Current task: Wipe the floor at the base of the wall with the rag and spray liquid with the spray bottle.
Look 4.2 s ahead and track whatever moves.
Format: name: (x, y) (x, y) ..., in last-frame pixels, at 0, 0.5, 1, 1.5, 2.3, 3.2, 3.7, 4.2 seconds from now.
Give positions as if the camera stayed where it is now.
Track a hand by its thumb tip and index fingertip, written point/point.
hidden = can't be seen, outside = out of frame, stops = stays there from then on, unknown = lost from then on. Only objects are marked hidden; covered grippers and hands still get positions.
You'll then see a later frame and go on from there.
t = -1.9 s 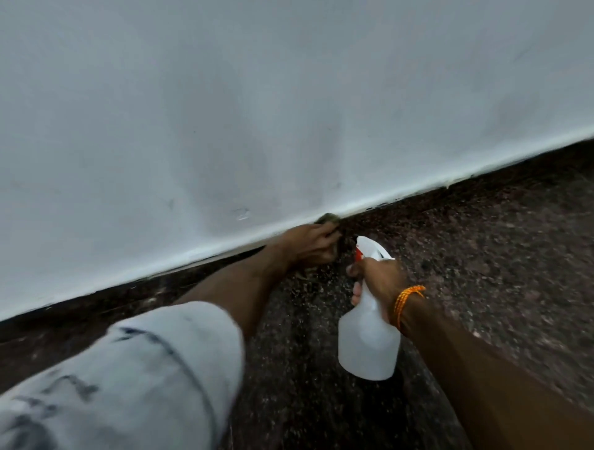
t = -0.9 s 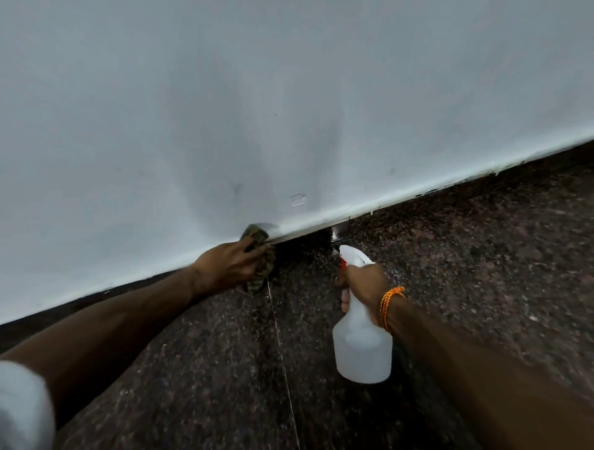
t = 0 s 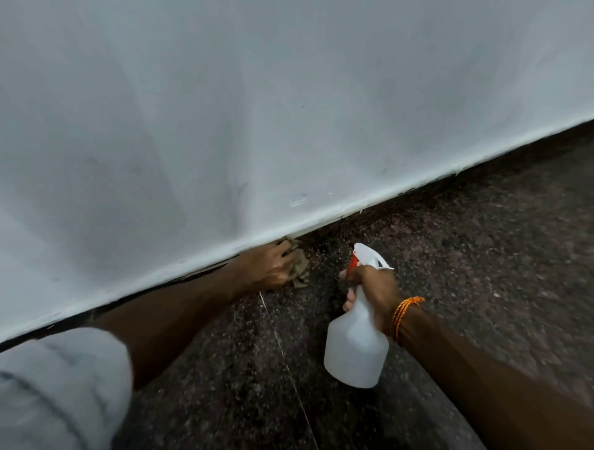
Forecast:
olive green checked rag: (297, 262) (228, 276) (246, 259) (236, 285) (92, 340) (191, 302) (113, 344) (64, 348)
white spray bottle with red trigger: (358, 330) (296, 351) (297, 360) (297, 353) (212, 386) (236, 349) (215, 396) (204, 372)
left hand: (283, 268)/(287, 260) (205, 281)/(210, 278) (239, 280)/(232, 279) (211, 286)/(205, 280) (61, 352)/(63, 347) (170, 300)/(163, 309) (94, 368)/(82, 354) (68, 349)/(67, 356)
right hand: (346, 279)/(341, 280) (277, 301)/(277, 301) (279, 310)/(283, 307) (281, 303)/(286, 302) (194, 336)/(195, 336) (223, 302)/(224, 302) (176, 346)/(180, 338) (143, 352)/(156, 351)

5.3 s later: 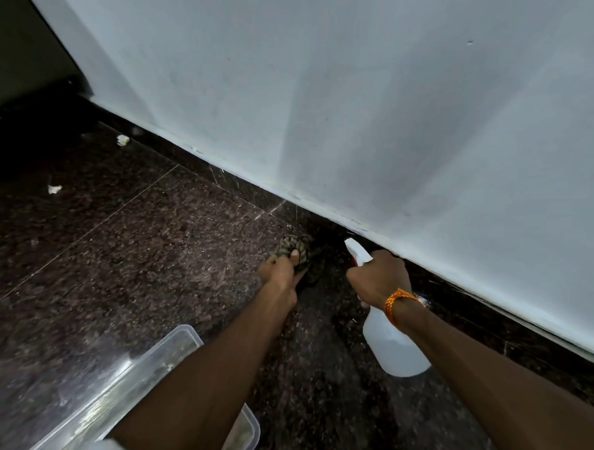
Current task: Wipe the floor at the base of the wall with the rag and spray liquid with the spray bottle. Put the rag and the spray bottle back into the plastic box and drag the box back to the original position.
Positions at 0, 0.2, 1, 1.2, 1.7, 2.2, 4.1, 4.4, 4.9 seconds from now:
olive green checked rag: (295, 252) (313, 233) (331, 241) (328, 224) (151, 332) outside hidden hidden hidden
white spray bottle with red trigger: (390, 325) (406, 329) (416, 319) (409, 288) (296, 328) (134, 422) hidden hidden hidden
left hand: (300, 257)/(300, 252) (324, 239)/(316, 233) (339, 247)/(326, 240) (329, 230)/(322, 224) (151, 351)/(121, 323) outside unknown
right hand: (357, 275)/(359, 281) (372, 279)/(374, 282) (382, 274)/(382, 274) (373, 253)/(389, 249) (248, 284)/(287, 248) (92, 399)/(141, 334) unknown

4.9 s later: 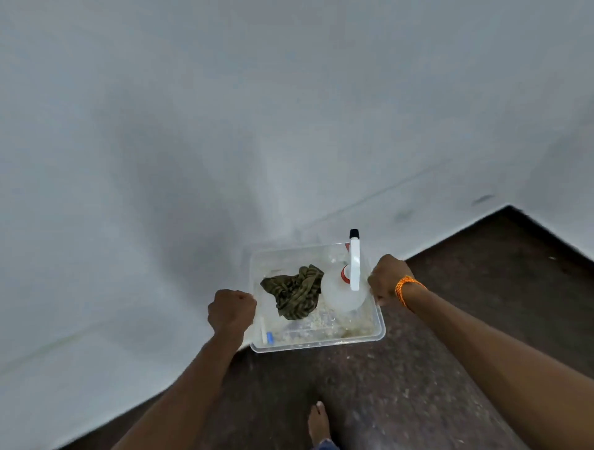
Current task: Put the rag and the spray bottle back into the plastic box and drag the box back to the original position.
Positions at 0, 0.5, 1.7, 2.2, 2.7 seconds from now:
olive green checked rag: (295, 291) (503, 198) (589, 195) (530, 229) (508, 235)
white spray bottle with red trigger: (347, 282) (566, 210) outside (549, 244) (524, 248)
clear plastic box: (316, 297) (516, 215) (587, 211) (528, 239) (508, 244)
left hand: (250, 303)/(253, 309) (459, 189)/(461, 189) (556, 182)/(547, 185) (509, 215)/(501, 213) (493, 223)/(486, 223)
right hand: (371, 286)/(375, 282) outside/(593, 228) outside (560, 252)/(560, 254) (536, 254)/(538, 257)

